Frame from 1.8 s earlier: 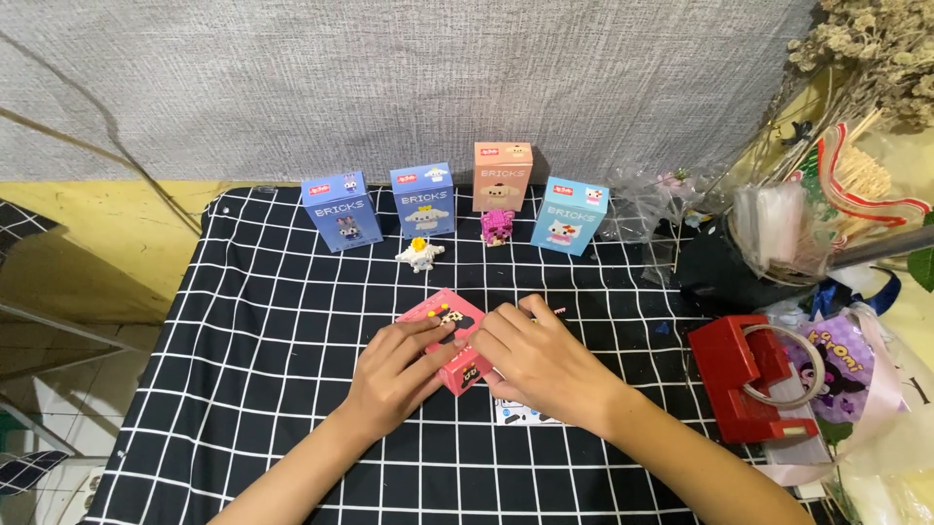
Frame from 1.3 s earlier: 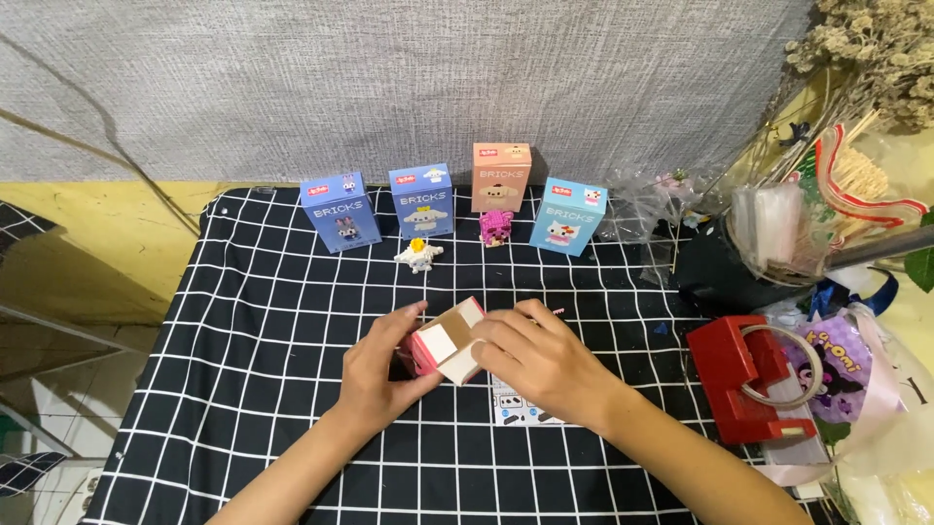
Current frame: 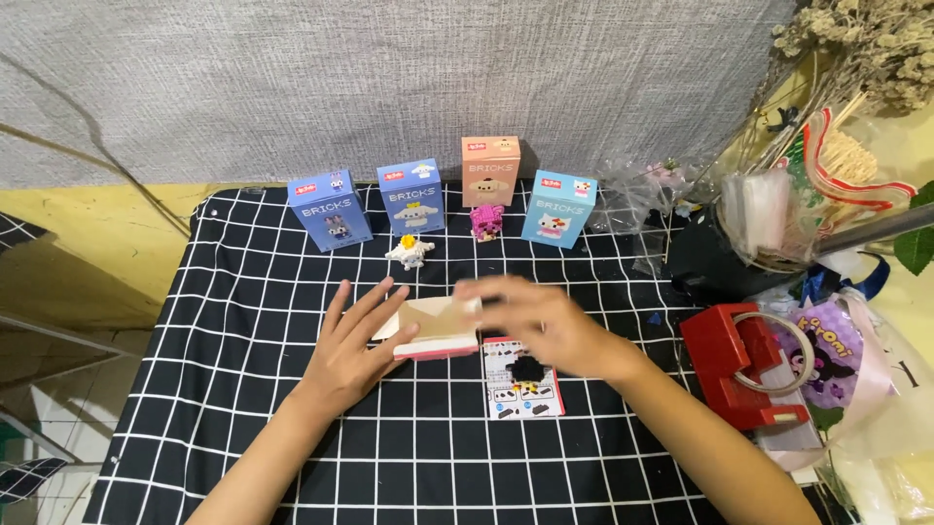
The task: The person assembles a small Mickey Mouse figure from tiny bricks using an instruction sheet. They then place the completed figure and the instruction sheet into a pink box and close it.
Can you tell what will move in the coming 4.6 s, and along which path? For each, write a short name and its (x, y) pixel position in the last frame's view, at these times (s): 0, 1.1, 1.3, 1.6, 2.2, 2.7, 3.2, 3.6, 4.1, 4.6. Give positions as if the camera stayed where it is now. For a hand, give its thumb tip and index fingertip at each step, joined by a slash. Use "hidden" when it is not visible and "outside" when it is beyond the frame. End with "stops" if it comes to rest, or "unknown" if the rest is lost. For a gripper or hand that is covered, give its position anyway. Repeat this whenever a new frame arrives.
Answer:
pink cardboard box: (435, 330) (449, 346) (454, 350) (456, 354) (439, 338) (443, 346) (448, 353) (458, 358) (458, 371) (425, 324)
small white and black brick pieces: hidden (511, 268) (505, 284) (478, 323) hidden hidden hidden hidden hidden hidden
tiny pink brick: (548, 304) (548, 304) (548, 304) (548, 304) (548, 304) (544, 305) (543, 308) (506, 310) hidden hidden
left hand: (414, 355)/(427, 322) (409, 370)/(438, 357) (414, 365)/(445, 371) (416, 365)/(445, 372) (408, 356)/(436, 360) (409, 356)/(437, 365) (414, 363)/(442, 377) (423, 373)/(453, 390) (429, 377)/(458, 399) (396, 354)/(408, 341)
right hand: (496, 318)/(461, 328) (520, 273)/(501, 258) (514, 288)/(491, 270) (480, 338)/(462, 312) (551, 321)/(535, 292) (548, 319)/(538, 308) (548, 319)/(537, 313) (513, 326)/(503, 320) (468, 355)/(448, 362) (547, 323)/(534, 297)

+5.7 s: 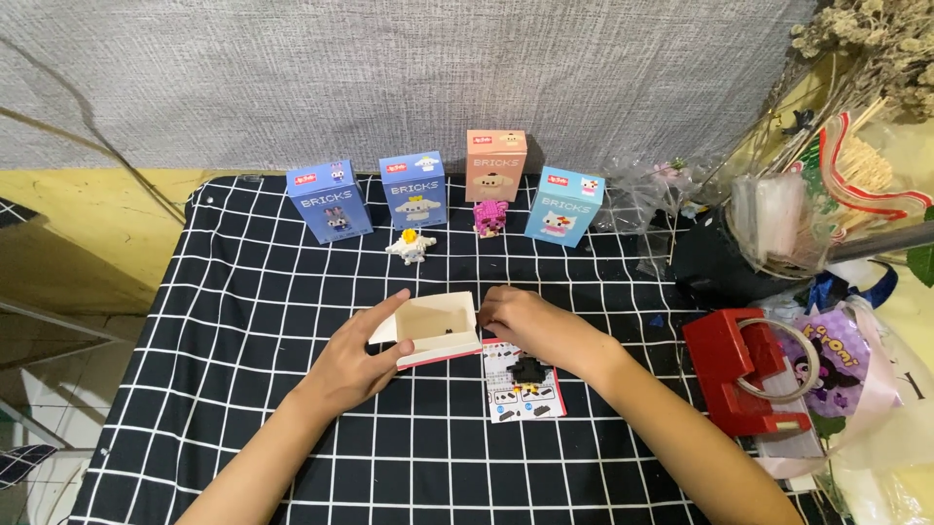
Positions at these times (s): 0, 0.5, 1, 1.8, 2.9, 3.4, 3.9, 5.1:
pink cardboard box: (436, 330) (441, 335) (462, 366) (424, 311) (456, 354) (434, 320) (435, 315) (449, 309)
left hand: (399, 348)/(425, 344) (403, 354)/(432, 356) (428, 377)/(461, 392) (402, 338)/(402, 321) (418, 368)/(450, 380) (404, 349)/(417, 337) (407, 341)/(416, 331) (424, 339)/(424, 323)
right hand: (483, 328)/(484, 331) (506, 312)/(502, 310) (476, 351)/(465, 358) (504, 327)/(488, 321) (483, 339)/(467, 340) (509, 322)/(500, 325) (500, 331)/(489, 333) (512, 295)/(496, 289)

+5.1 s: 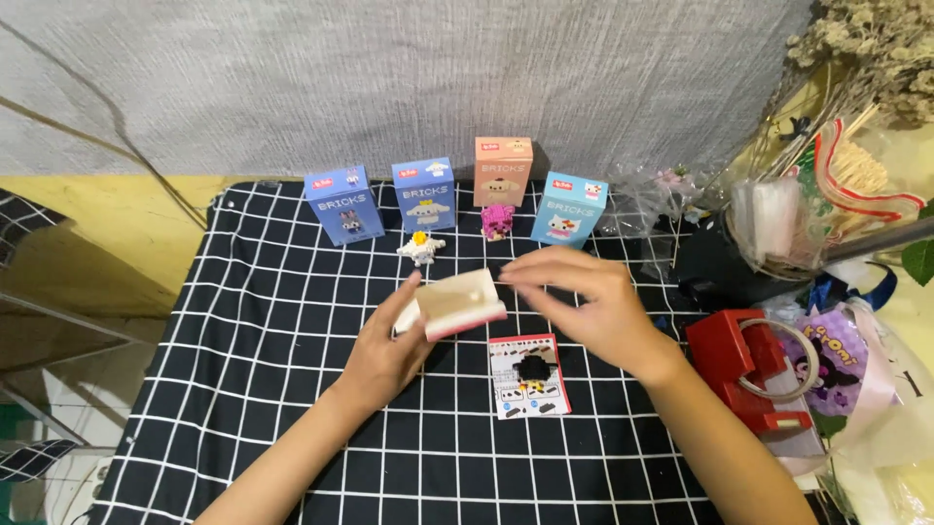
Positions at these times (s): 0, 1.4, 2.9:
pink cardboard box: (458, 305) (511, 313) (511, 313)
folded instruction sheet: (528, 376) (529, 393) (560, 248)
Mickey Mouse brick figure: (533, 372) (568, 353) (533, 399)
left hand: (434, 334)/(434, 317) (504, 401)/(480, 370) (475, 287)/(464, 226)
right hand: (518, 289)/(502, 283) (560, 377)/(562, 332) (568, 243)/(580, 215)

